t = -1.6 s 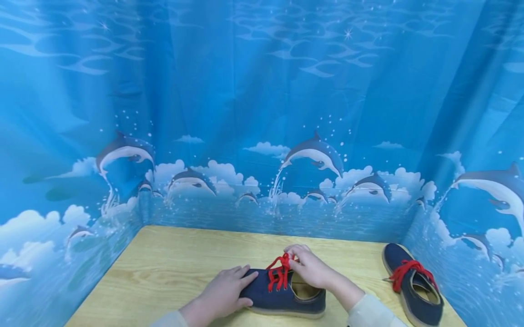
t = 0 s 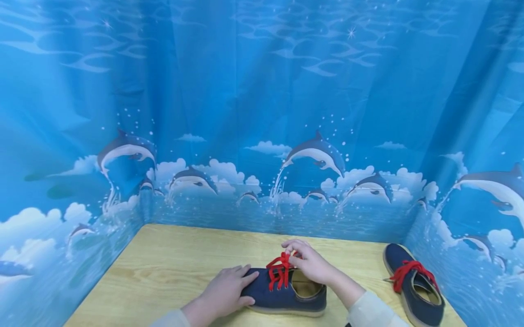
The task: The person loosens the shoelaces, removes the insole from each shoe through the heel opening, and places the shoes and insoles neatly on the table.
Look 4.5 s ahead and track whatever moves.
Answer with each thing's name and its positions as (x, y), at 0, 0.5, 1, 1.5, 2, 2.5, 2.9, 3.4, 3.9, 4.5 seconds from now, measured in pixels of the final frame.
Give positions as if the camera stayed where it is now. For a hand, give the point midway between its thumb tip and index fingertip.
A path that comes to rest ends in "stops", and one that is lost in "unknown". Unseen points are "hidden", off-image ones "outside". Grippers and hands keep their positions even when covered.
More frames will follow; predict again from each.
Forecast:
right hand: (287, 259) (287, 257) (287, 258) (289, 258) (291, 260) (294, 240) (305, 211) (317, 180) (311, 227) (314, 254)

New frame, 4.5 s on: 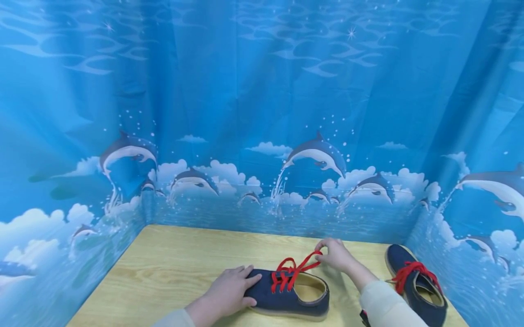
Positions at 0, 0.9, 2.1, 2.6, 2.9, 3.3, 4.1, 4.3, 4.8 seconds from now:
right hand: (315, 255) (295, 270) (321, 243) (321, 249) (323, 248) (319, 251) (307, 274) (307, 277) (309, 281)

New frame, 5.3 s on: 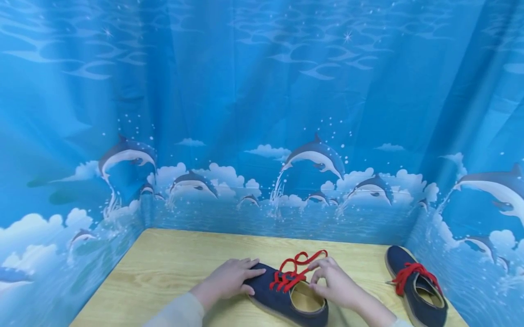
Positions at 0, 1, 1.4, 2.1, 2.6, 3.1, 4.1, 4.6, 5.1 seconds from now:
tan insole: (306, 302) (304, 304) (304, 304) (294, 307) (287, 308) (282, 308) stops
left hand: (261, 283) (265, 266) (264, 267) (272, 262) (276, 260) (280, 260) (273, 270) (274, 287) (270, 285)
right hand: (310, 290) (305, 289) (303, 290) (301, 297) (297, 299) (295, 302) (291, 290) (290, 291) (295, 288)

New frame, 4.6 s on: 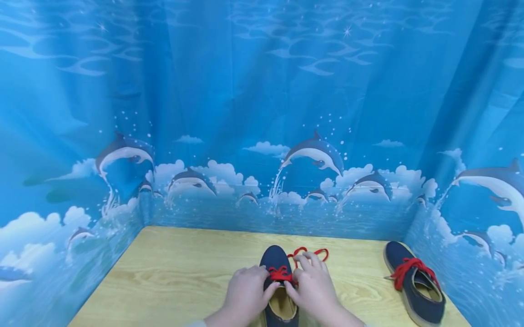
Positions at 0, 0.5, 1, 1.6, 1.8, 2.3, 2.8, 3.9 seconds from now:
left hand: (274, 284) (270, 282) (261, 283) (268, 282) (273, 277) (265, 276) (258, 279) (265, 285)
right hand: (290, 287) (294, 284) (303, 285) (295, 281) (291, 277) (294, 273) (297, 276) (293, 280)

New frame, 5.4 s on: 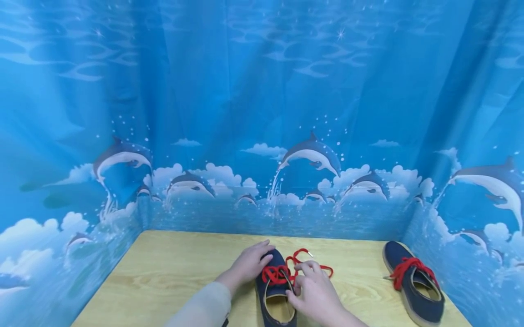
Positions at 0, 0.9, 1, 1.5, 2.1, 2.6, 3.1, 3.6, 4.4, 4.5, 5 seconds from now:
tan insole: (280, 310) (288, 306) (290, 306) (297, 298) (298, 297) (300, 292) (301, 288) (301, 287) (300, 289) stops
left hand: (274, 252) (268, 257) (266, 258) (257, 263) (262, 262) (258, 268) (253, 274) (252, 280) (257, 287) (257, 288) unknown
right hand: (293, 296) (296, 290) (297, 289) (297, 283) (305, 291) (305, 285) (302, 277) (299, 273) (293, 285) (293, 287) (296, 289)

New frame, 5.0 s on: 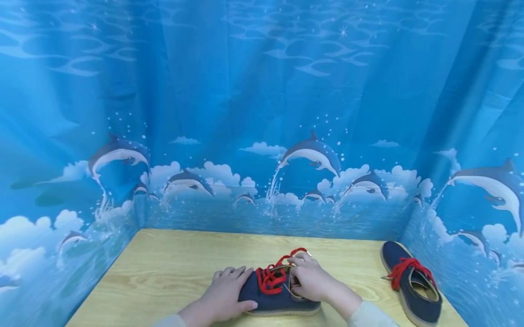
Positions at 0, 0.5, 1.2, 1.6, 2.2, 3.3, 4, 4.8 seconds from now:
tan insole: (296, 287) (296, 288) (297, 281) (298, 281) (299, 280) (323, 278) (347, 272) (357, 263)
right hand: (294, 290) (290, 288) (296, 272) (294, 268) (298, 268) (329, 262) (355, 257) (366, 256)

